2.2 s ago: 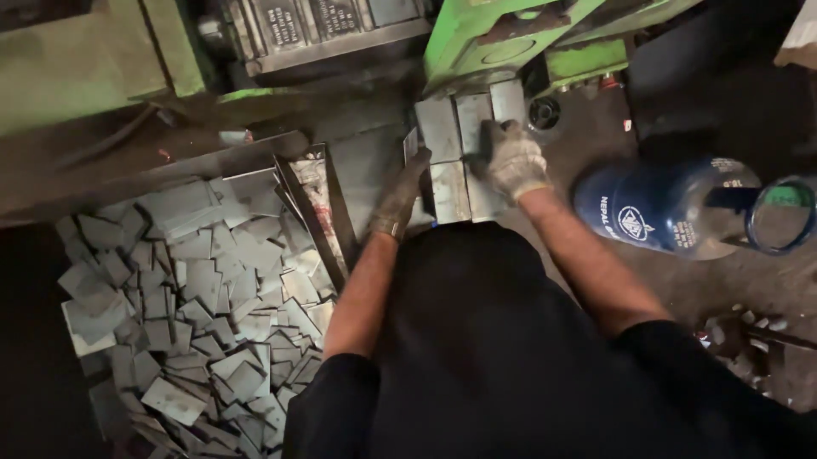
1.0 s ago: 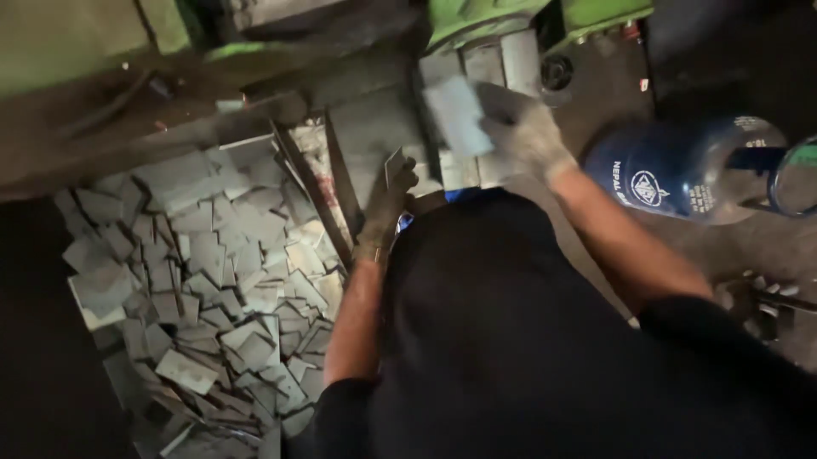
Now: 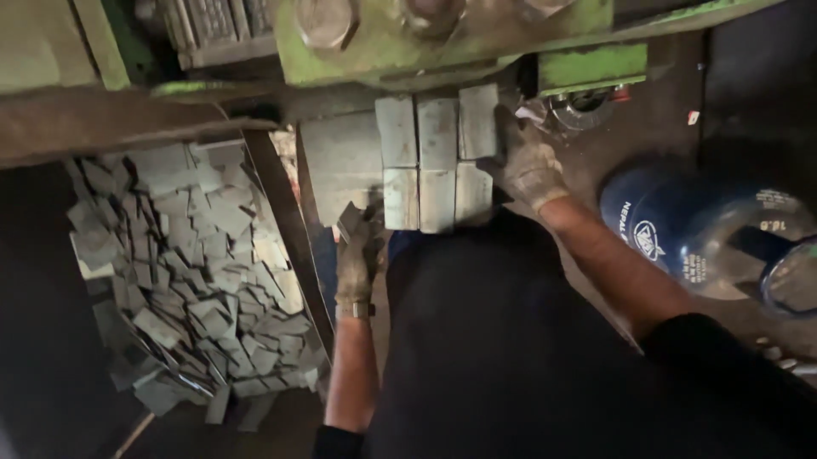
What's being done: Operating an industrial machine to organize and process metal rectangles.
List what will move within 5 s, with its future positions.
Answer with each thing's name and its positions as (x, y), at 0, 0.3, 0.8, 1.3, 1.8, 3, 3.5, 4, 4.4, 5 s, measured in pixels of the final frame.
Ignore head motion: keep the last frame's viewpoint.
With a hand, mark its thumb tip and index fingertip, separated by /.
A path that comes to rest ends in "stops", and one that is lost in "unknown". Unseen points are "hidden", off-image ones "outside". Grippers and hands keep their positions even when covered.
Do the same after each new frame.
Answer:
small stack of grey metal plates: (350, 219) (369, 212) (362, 194) (338, 158) (259, 66) outside outside outside outside outside
left hand: (362, 223)/(369, 211) (377, 227)/(377, 204) (362, 218)/(383, 210) (348, 178)/(372, 168) (275, 160)/(301, 140) (360, 229)/(351, 206) (372, 230)/(371, 220) (370, 230)/(371, 222) (295, 229)/(328, 205) (354, 206)/(372, 192)
right hand: (483, 166)/(508, 110) (484, 156)/(520, 97) (371, 268)/(337, 194) (304, 254)/(266, 157) (239, 119)/(150, 4) outside outside (255, 14)/outside (274, 98)/(265, 49) (649, 90)/(653, 81)

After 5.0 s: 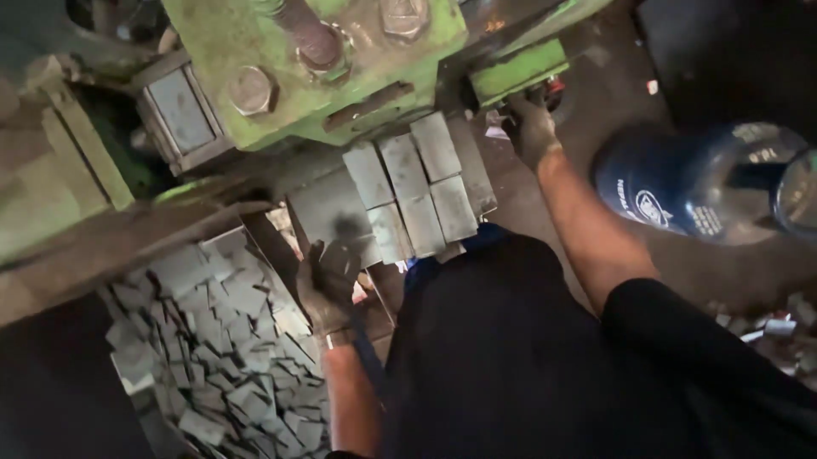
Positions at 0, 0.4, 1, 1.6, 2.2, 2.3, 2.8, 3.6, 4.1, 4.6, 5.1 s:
small stack of grey metal plates: hidden hidden hidden hidden (341, 450) (344, 447) outside (368, 454) (336, 457) (322, 363) (379, 286)
light grey rectangular metal plate: hidden hidden hidden hidden hidden hidden hidden hidden (313, 409) (271, 381) hidden
left hand: (306, 264)/(321, 248) (325, 291)/(339, 275) (334, 410)/(334, 399) (364, 429)/(348, 425) (363, 451)/(354, 441) (365, 447)/(358, 436) outside/(322, 458) outside outside/(311, 447) (284, 393)/(294, 341) (367, 283)/(373, 252)
right hand: (516, 100)/(516, 93) (503, 94)/(500, 90) (500, 199)/(501, 205) (376, 373)/(369, 331) (363, 360)/(357, 352) (361, 362)/(355, 357) (375, 349)/(375, 338) (381, 389)/(379, 386) (315, 408)/(306, 405) (268, 383)/(258, 352) (435, 316)/(354, 280)

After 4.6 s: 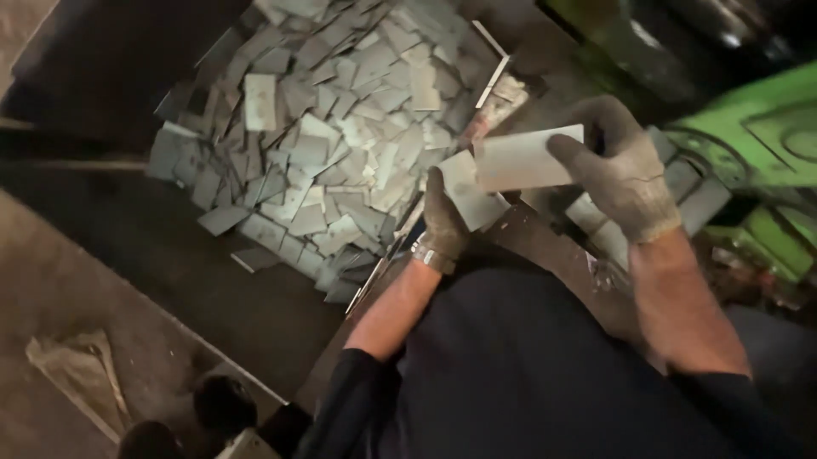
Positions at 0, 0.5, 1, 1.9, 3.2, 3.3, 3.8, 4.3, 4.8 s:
small stack of grey metal plates: (470, 194) (587, 219) (562, 223) (529, 173) (529, 169) (525, 172) (532, 171) stops
left hand: (432, 170)/(472, 156) (581, 205)/(593, 197) (553, 267)/(559, 251) (538, 188)/(530, 188) (527, 182)/(538, 164) (526, 184)/(535, 166) (530, 180)/(541, 165) (543, 193)/(548, 166) (525, 199)/(544, 180)
right hand: (543, 158)/(550, 133) (587, 284)/(608, 193) (718, 263)/(771, 233) (812, 268)/(812, 269) (699, 222)/(709, 226) (676, 212)/(714, 217) (673, 197)/(729, 198) (678, 195)/(727, 200) (624, 248)/(639, 243)

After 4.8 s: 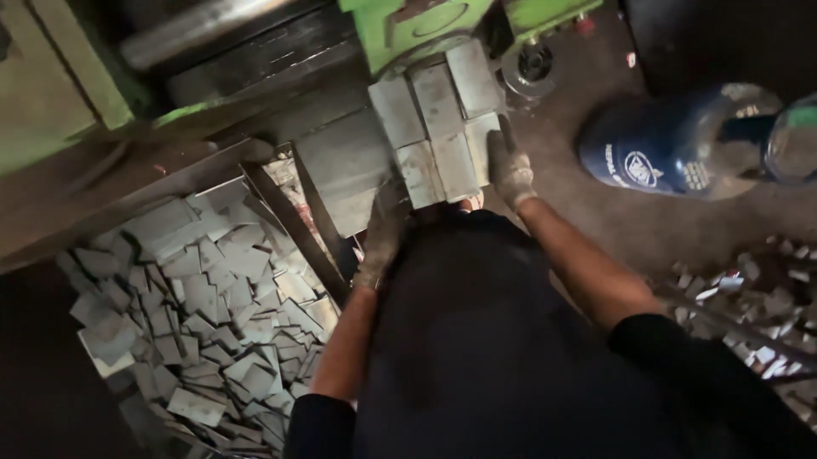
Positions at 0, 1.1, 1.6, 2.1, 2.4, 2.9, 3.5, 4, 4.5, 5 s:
small stack of grey metal plates: (388, 194) (385, 202) (381, 210) (391, 176) (383, 159) (378, 149) (380, 128) (364, 147) (383, 117) (374, 105)
grey rectangular metal plate: hidden hidden hidden outside (469, 126) (445, 101) (458, 56) (458, 56) (458, 56) hidden
left hand: (406, 212)/(395, 185) (399, 201)/(402, 189) (397, 213)/(399, 203) (407, 194)/(391, 164) (405, 169)/(395, 155) (384, 147)/(388, 141) (382, 149)/(381, 134) (374, 157)/(367, 148) (403, 118)/(385, 113) (396, 118)/(387, 106)

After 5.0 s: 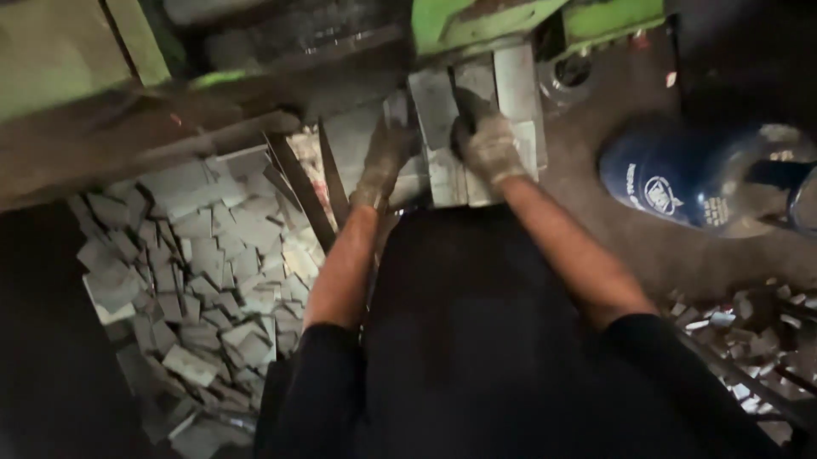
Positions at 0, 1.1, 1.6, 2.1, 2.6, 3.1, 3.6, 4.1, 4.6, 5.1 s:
small stack of grey metal plates: (397, 110) (493, 164) (689, 44) outside outside outside outside outside outside hidden
left hand: (417, 127)/(410, 112) (481, 170)/(474, 136) (639, 111)/(649, 83) (574, 160)/(537, 124) (547, 157)/(509, 123) (530, 173)/(502, 142) (564, 159)/(551, 124) (578, 152)/(572, 118) (587, 167)/(579, 128) (516, 219)/(506, 184)
right hand: (460, 123)/(458, 95) (496, 199)/(506, 105) (700, 89)/outside outside outside outside outside outside outside (592, 78)/(583, 73)

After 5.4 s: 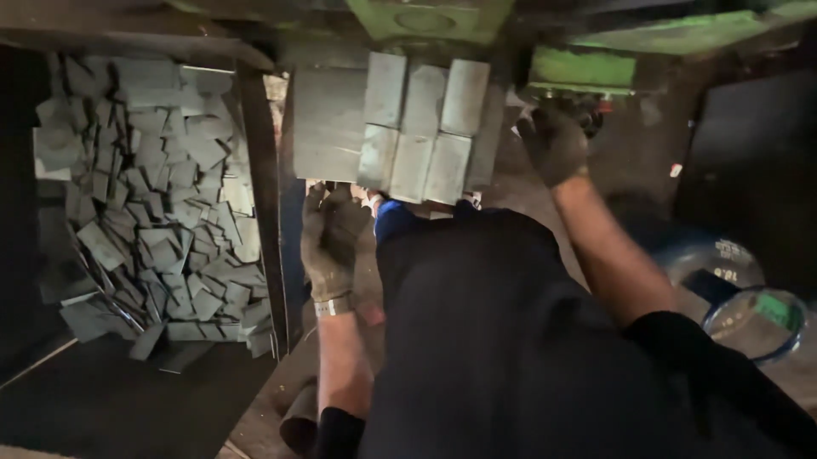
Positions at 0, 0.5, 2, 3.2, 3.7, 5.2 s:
small bunch of grey metal plates: hidden hidden hidden (173, 324) (170, 264) (247, 203)
grey rectangular metal plate: hidden hidden hidden (261, 256) (155, 251) hidden
left hand: (311, 215)/(319, 182) (364, 151)/(366, 120) (206, 331)/(187, 330) (166, 306)/(169, 332) (181, 288)/(181, 254) (261, 224)/(253, 199)
right hand: (538, 116)/(543, 104) (483, 175)/(489, 164) (174, 292)/(160, 260) (258, 265)/(271, 238) (169, 262)/(173, 220) unknown

